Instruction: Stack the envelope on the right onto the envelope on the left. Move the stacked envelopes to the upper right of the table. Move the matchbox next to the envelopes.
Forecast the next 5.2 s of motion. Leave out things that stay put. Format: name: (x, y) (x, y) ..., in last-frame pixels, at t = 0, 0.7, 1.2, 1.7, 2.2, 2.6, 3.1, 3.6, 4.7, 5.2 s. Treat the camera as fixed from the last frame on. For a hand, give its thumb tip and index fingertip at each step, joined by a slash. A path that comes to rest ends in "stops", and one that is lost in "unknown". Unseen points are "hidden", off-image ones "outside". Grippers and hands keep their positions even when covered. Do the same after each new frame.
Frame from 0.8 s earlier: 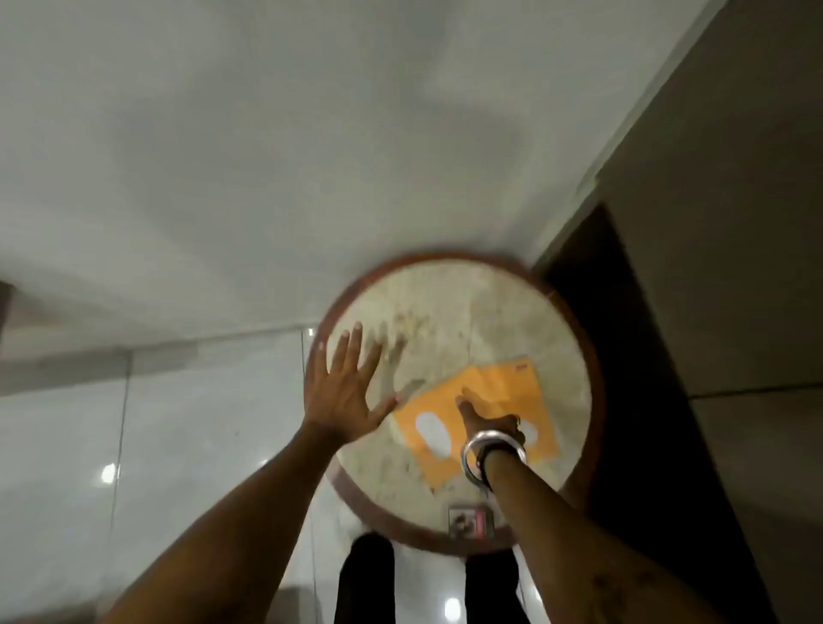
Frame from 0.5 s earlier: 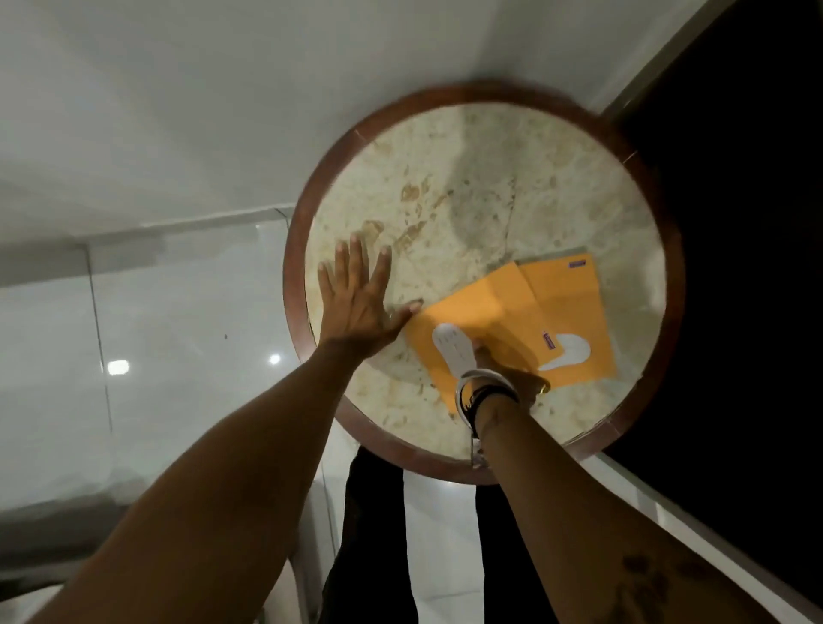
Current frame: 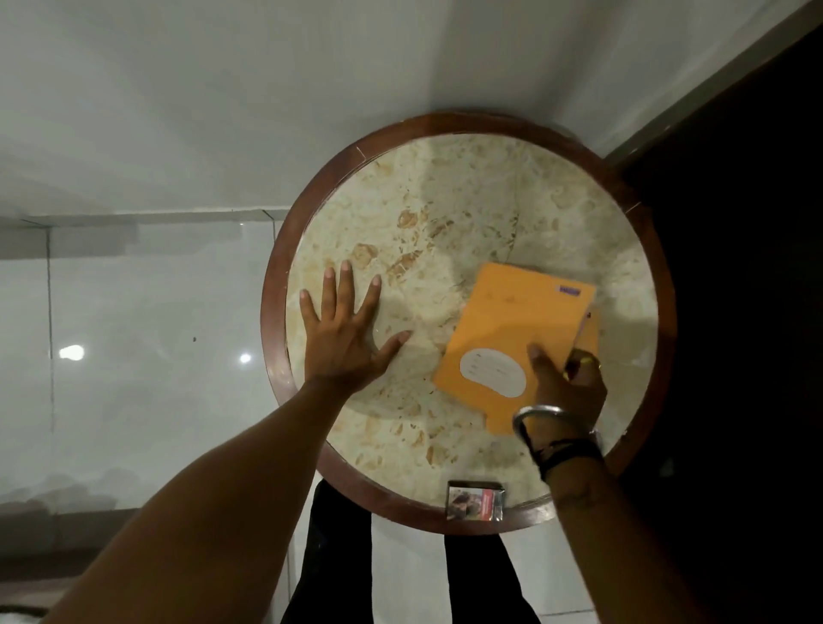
orange envelope with white label: (516, 341) (456, 256) (458, 261) (458, 261) (458, 261) hidden hidden hidden hidden hidden
orange envelope with white label: (543, 380) (543, 380) (542, 368) (595, 368) (520, 253) (455, 253) (474, 233) (509, 260) (565, 221) (565, 221)
small printed matchbox: (475, 502) (475, 502) (475, 502) (475, 502) (475, 502) (475, 502) (475, 502) (475, 502) (475, 502) (467, 480)
left hand: (406, 331)/(374, 278) (405, 335)/(368, 277) (407, 336)/(368, 277) (406, 335)/(368, 274) (405, 334)/(366, 274) (404, 321)/(374, 277) (426, 214)/(411, 231) (469, 269)/(452, 257) (440, 309)/(396, 250) (427, 326)/(375, 263)
right hand: (530, 350)/(545, 355) (476, 256)/(499, 259) (541, 358)/(603, 360) (621, 358)/(641, 353) (554, 255)/(567, 243) (475, 251)/(500, 255) (495, 228)/(515, 230) (537, 270)/(553, 251) (498, 444)/(509, 388) (479, 500)/(485, 472)

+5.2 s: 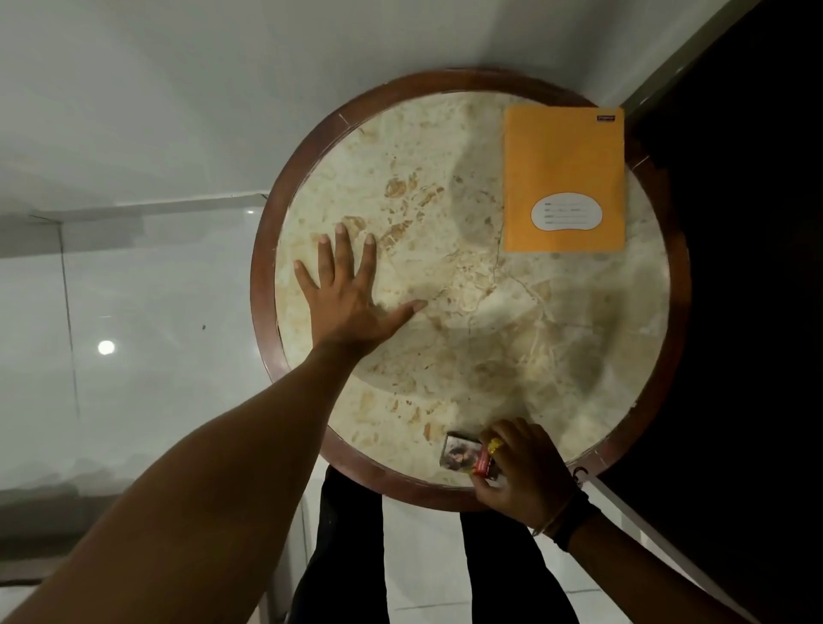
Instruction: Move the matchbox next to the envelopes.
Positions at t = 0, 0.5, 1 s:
small printed matchbox: (468, 455) (451, 140) (458, 131)
right hand: (480, 475)/(487, 447) (438, 150)/(459, 164) (443, 143)/(471, 151)

